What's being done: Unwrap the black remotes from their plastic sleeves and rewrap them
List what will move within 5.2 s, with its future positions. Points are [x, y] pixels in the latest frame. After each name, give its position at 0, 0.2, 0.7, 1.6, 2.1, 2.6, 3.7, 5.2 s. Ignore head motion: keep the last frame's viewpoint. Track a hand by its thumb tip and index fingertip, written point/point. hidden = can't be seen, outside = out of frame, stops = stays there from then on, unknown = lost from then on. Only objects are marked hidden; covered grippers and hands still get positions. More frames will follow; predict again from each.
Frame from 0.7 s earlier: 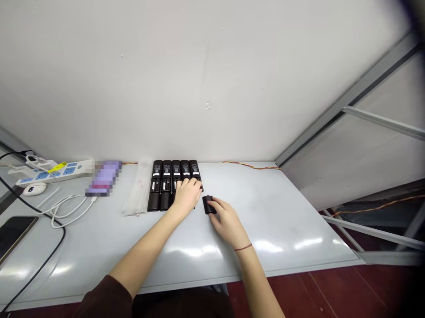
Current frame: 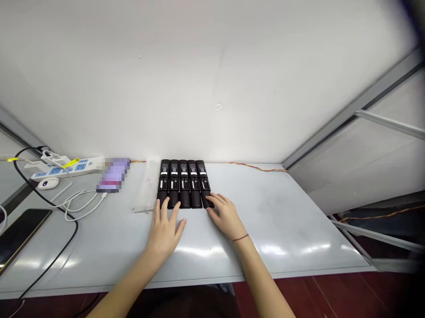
left hand: [181, 219]/[178, 203] [182, 219]/[179, 204] [187, 222]/[190, 218] [181, 220]/[180, 224] [181, 219]/[180, 225] [181, 218]/[180, 224] [181, 218]/[179, 223] [201, 209]/[201, 209]
right hand: [210, 208]/[205, 198] [210, 208]/[205, 198] [207, 206]/[205, 199] [186, 223]/[188, 229] [186, 219]/[186, 224] [187, 217]/[186, 222] [187, 216]/[186, 220] [212, 215]/[208, 201]

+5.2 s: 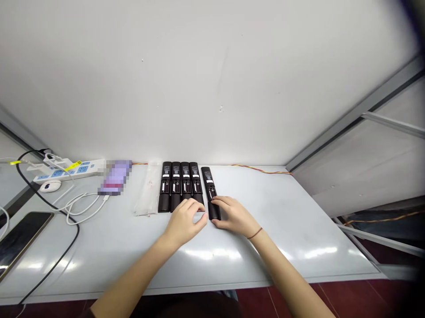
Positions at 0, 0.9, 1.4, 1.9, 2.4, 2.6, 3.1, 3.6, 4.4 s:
black remote control: [210, 185] [230, 193] [176, 184] [170, 183] [177, 186] [177, 185] [175, 191] [185, 186] [195, 189]
black battery cover: [214, 210] [227, 241] [185, 205] [172, 198] [176, 201] [176, 201] hidden hidden hidden
left hand: [204, 212]/[205, 213] [232, 206]/[229, 186] [171, 176]/[175, 169] [166, 177]/[170, 169] [174, 180]/[177, 172] [174, 180]/[177, 172] [167, 178]/[168, 174] [174, 181]/[173, 179] [193, 195]/[185, 177]
right hand: [216, 219]/[211, 204] [228, 250]/[225, 230] [187, 219]/[185, 198] [175, 211]/[171, 195] [176, 216]/[180, 188] [177, 215]/[180, 188] [188, 196]/[187, 194] [201, 188]/[199, 180] [209, 183]/[205, 184]

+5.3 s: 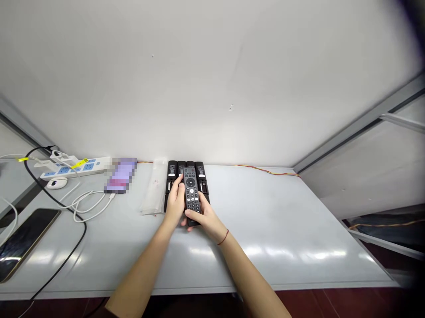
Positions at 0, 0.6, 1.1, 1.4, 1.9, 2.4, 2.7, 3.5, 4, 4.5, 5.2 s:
black remote control: [192, 194] [202, 194] [194, 203] [191, 206] [197, 207] [194, 203] [190, 200] [179, 201] [184, 181] [188, 183] [179, 186]
clear plastic sleeve: [155, 188] [156, 187] [159, 168] [163, 166] [164, 169] [171, 172] [176, 181] [172, 187] [184, 183] [189, 191] [181, 194]
left hand: [184, 183]/[184, 174] [152, 185]/[149, 184] [155, 165]/[162, 162] [159, 166]/[162, 163] [162, 169]/[161, 165] [171, 172]/[169, 168] [176, 176]/[174, 171] [171, 176]/[172, 175] [187, 180]/[188, 181] [179, 177]/[193, 179] [170, 177]/[183, 175]
right hand: [185, 211]/[189, 192] [193, 207]/[200, 188] [191, 223]/[191, 196] [195, 233]/[189, 205] [206, 231]/[195, 207] [196, 223]/[192, 199] [192, 207]/[194, 194] [190, 229]/[185, 199] [192, 207]/[196, 195] [194, 208]/[190, 200] [189, 211]/[183, 207]

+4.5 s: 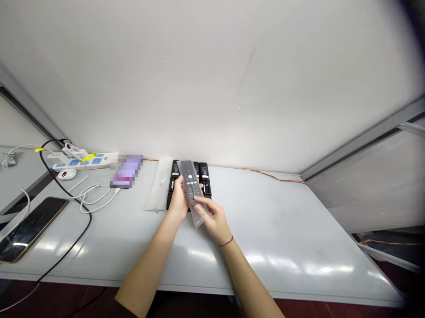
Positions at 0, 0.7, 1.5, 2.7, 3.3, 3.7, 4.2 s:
black remote control: [191, 183] [182, 185] [181, 178] [188, 186] [199, 188] [210, 181] [233, 187]
clear plastic sleeve: [193, 190] [184, 193] [184, 184] [188, 186] [199, 188] [210, 181] [232, 188]
left hand: [183, 176]/[197, 179] [174, 176]/[187, 175] [177, 173]/[176, 166] [189, 185]/[187, 170] [198, 189]/[195, 171] [206, 203]/[206, 196] [198, 193]/[199, 187]
right hand: [196, 207]/[192, 199] [191, 210]/[185, 206] [210, 203]/[200, 202] [193, 217]/[183, 218] [201, 203]/[194, 205] [208, 197]/[209, 187] [238, 194]/[240, 189]

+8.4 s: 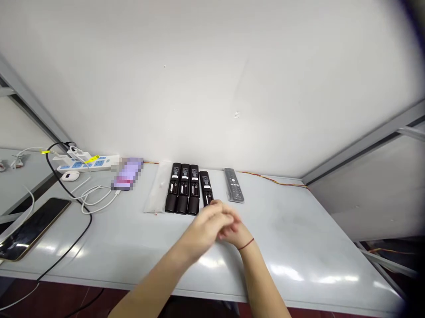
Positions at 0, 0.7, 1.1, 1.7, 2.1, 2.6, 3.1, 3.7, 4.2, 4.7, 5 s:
black remote control: [207, 188] [210, 198] [217, 197] [175, 187] [170, 187] [174, 190] [176, 188] [177, 194] [181, 191] [193, 190] [194, 193]
black battery cover: hidden [210, 237] [211, 240] [192, 208] [170, 203] [173, 207] [176, 205] hidden hidden hidden hidden
left hand: [225, 212]/[232, 214] [218, 204]/[218, 189] [220, 203]/[213, 184] [176, 178]/[180, 179] [166, 180]/[178, 182] [171, 183]/[182, 183] [171, 182]/[179, 181] [169, 182]/[170, 181] [171, 183]/[171, 183] [188, 195]/[185, 182] [191, 200]/[187, 183]
right hand: [207, 225]/[203, 215] [212, 245]/[208, 226] [213, 248]/[210, 230] [193, 221]/[191, 203] [173, 215]/[167, 203] [176, 218]/[175, 196] [180, 217]/[179, 193] [189, 203]/[188, 197] [197, 199]/[198, 188] [211, 188]/[206, 189] [210, 188]/[203, 190]

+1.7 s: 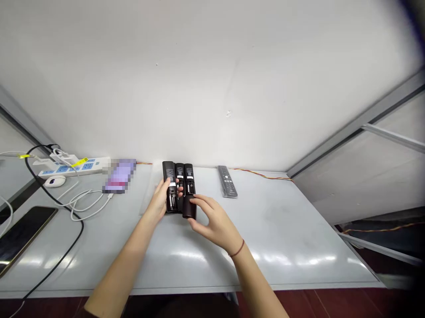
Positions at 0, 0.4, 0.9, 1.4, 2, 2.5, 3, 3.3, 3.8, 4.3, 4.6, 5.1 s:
black remote control: [171, 186] [166, 187] [171, 190] [172, 188] [173, 193] [177, 190] [189, 189] [191, 192] [182, 186] [180, 198] [194, 201] [200, 201]
black battery cover: [189, 207] [167, 203] [170, 207] [173, 205] hidden hidden hidden hidden hidden hidden hidden hidden
left hand: [171, 178]/[176, 178] [162, 181]/[174, 181] [167, 182]/[177, 182] [167, 182]/[175, 181] [165, 182]/[166, 181] [167, 183]/[167, 183] [185, 194]/[181, 181] [188, 198]/[183, 182] [169, 185]/[172, 178] [170, 184]/[167, 176] [176, 184]/[179, 180] [152, 186]/[150, 183]
right hand: [191, 219]/[189, 201] [170, 215]/[164, 203] [174, 218]/[172, 196] [178, 216]/[176, 193] [186, 201]/[185, 196] [194, 197]/[195, 186] [206, 185]/[201, 187] [206, 185]/[199, 188] [193, 197]/[198, 189] [177, 215]/[182, 191] [184, 202]/[190, 190] [191, 200]/[196, 192]

